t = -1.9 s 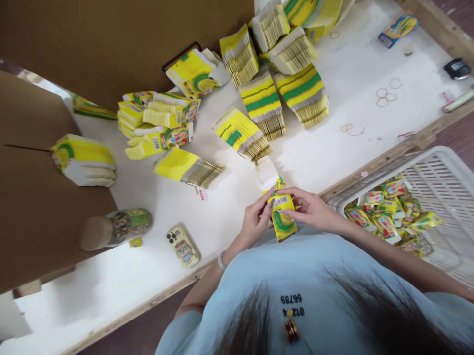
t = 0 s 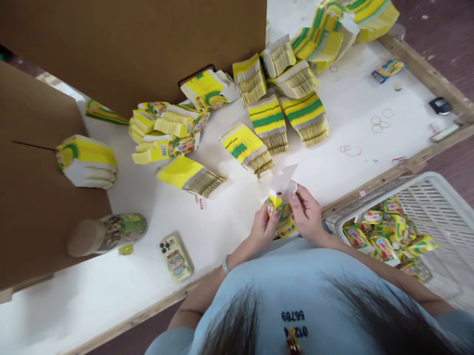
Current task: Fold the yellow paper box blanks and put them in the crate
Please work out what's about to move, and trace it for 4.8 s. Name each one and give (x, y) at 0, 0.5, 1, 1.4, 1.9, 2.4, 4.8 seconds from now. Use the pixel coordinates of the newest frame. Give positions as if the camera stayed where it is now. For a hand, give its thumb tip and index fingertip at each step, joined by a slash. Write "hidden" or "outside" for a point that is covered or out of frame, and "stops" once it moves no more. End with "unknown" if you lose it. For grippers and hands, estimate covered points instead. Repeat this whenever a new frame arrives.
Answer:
yellow paper box blank: (283, 201) (285, 226) (286, 227) (286, 223) (282, 221) hidden hidden
yellow paper box blank: hidden hidden hidden hidden hidden (278, 206) (279, 217)
left hand: (279, 213)/(282, 193) (274, 219)/(276, 209) (276, 214)/(278, 198) (276, 210)/(278, 195) (273, 205)/(278, 192) (272, 177)/(265, 175) unknown
right hand: (288, 196)/(285, 184) (286, 205)/(282, 210) (284, 221)/(277, 201) (286, 219)/(280, 198) (288, 212)/(276, 195) (386, 203)/(390, 200) (287, 210)/(296, 180)

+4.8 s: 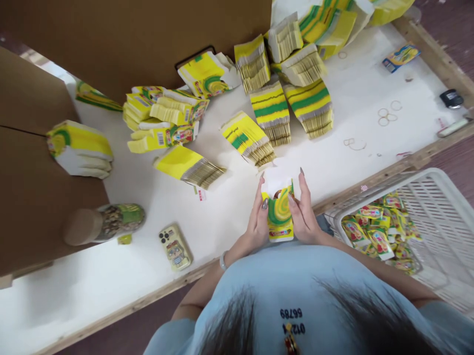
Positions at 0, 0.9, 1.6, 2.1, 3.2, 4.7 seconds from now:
yellow paper box blank: (279, 210) (280, 220) (286, 231) (286, 228) hidden hidden
yellow paper box blank: hidden hidden hidden hidden (283, 195) (285, 222)
right hand: (287, 203)/(298, 172) (286, 209)/(281, 194) (291, 226)/(282, 208) (289, 228)/(278, 207) (275, 195)/(274, 181) (287, 222)/(277, 200)

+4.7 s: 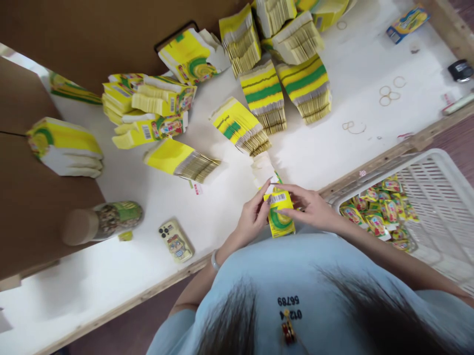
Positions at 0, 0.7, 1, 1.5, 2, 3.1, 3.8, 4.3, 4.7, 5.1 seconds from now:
yellow paper box blank: (280, 213) (352, 200) hidden hidden hidden hidden hidden hidden hidden hidden
yellow paper box blank: hidden (282, 196) (277, 193) (277, 189) (285, 178) (285, 215) (291, 210) hidden hidden hidden
yellow paper box blank: hidden hidden hidden hidden hidden hidden hidden (282, 173) (281, 183) (283, 183)
left hand: (270, 202)/(275, 185) (265, 181)/(253, 174) (258, 177)/(253, 188) (270, 205)/(269, 178) (286, 208)/(282, 173) (270, 203)/(282, 190) (266, 182)/(264, 174) (261, 156)/(263, 159) (283, 209)/(272, 161) (275, 193)/(278, 168)
right hand: (282, 213)/(272, 191) (348, 184)/(342, 184) (348, 178)/(346, 165) (280, 188)/(274, 169) unknown

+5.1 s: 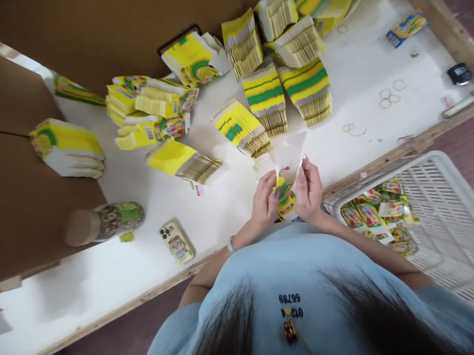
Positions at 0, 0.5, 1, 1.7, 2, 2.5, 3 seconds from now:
yellow paper box blank: (286, 184) (285, 192) (284, 202) (277, 213) (278, 215) (281, 216) (379, 217)
left hand: (278, 194)/(281, 170) (282, 197)/(284, 173) (273, 209)/(264, 182) (265, 208)/(266, 193) (267, 204)/(274, 190) (267, 205)/(276, 188) (269, 153)/(264, 160)
right hand: (298, 177)/(292, 161) (297, 177)/(286, 172) (289, 199)/(296, 184) (280, 194)/(271, 191) (279, 214)/(270, 197) (285, 204)/(274, 197) (363, 180)/(368, 167)

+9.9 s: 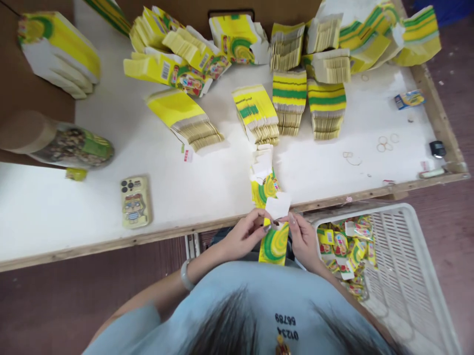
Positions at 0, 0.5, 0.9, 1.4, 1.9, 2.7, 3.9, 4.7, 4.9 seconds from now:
yellow paper box blank: (275, 240) (272, 239) (273, 238) (379, 261) hidden hidden hidden hidden hidden
yellow paper box blank: hidden hidden hidden (268, 188) (273, 169) (313, 157) (273, 236) stops
left hand: (268, 228)/(274, 221) (267, 224)/(280, 214) (266, 224)/(274, 200) (266, 159)/(260, 154) (267, 149)/(267, 151) (272, 183)/(261, 147) (272, 232)/(273, 214) (272, 226)/(283, 209) (271, 225)/(284, 210)
right hand: (286, 221)/(277, 225) (276, 240)/(274, 220) (279, 235)/(269, 222) (380, 226)/(390, 222) (268, 169)/(279, 148) (319, 148)/(320, 142) (281, 220)/(278, 217) (279, 237)/(273, 215) (284, 236)/(277, 214)

